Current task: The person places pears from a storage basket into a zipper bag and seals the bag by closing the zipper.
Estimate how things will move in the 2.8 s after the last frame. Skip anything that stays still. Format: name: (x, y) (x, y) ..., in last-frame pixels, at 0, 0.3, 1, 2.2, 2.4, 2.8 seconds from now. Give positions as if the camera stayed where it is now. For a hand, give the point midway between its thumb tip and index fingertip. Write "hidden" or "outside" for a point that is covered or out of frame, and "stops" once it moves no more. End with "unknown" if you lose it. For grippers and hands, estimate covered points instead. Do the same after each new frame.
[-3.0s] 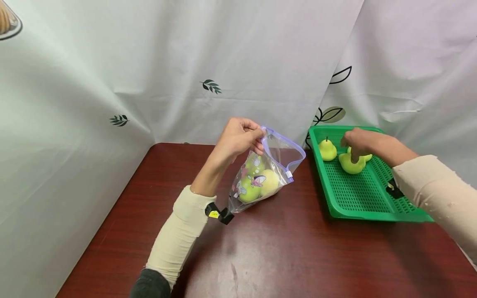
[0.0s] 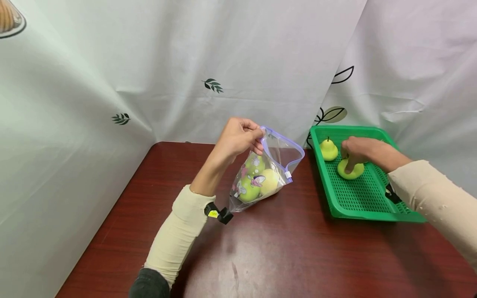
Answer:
green pear: (350, 168) (348, 171) (351, 172) (350, 162) (349, 159) (347, 153)
right hand: (346, 167) (343, 169) (351, 169) (353, 164) (351, 161) (348, 155)

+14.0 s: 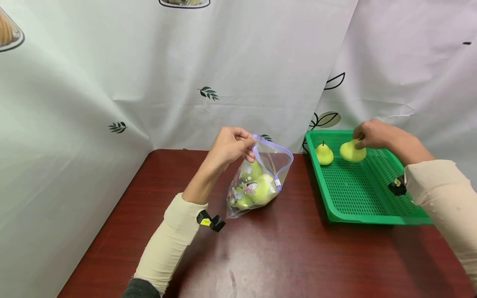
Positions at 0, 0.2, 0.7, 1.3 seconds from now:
green pear: (353, 151) (351, 147) (344, 138) (325, 131)
right hand: (358, 145) (357, 141) (349, 133) (331, 127)

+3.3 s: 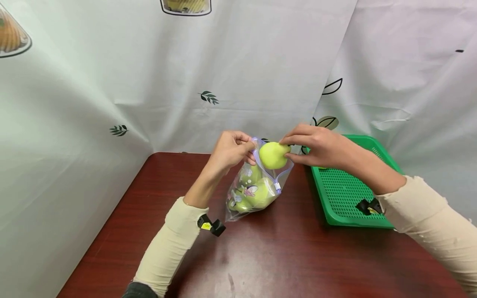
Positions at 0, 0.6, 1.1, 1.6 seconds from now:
green pear: (274, 155) (271, 161) (275, 171) (280, 173)
right hand: (283, 153) (276, 159) (286, 152) (314, 139)

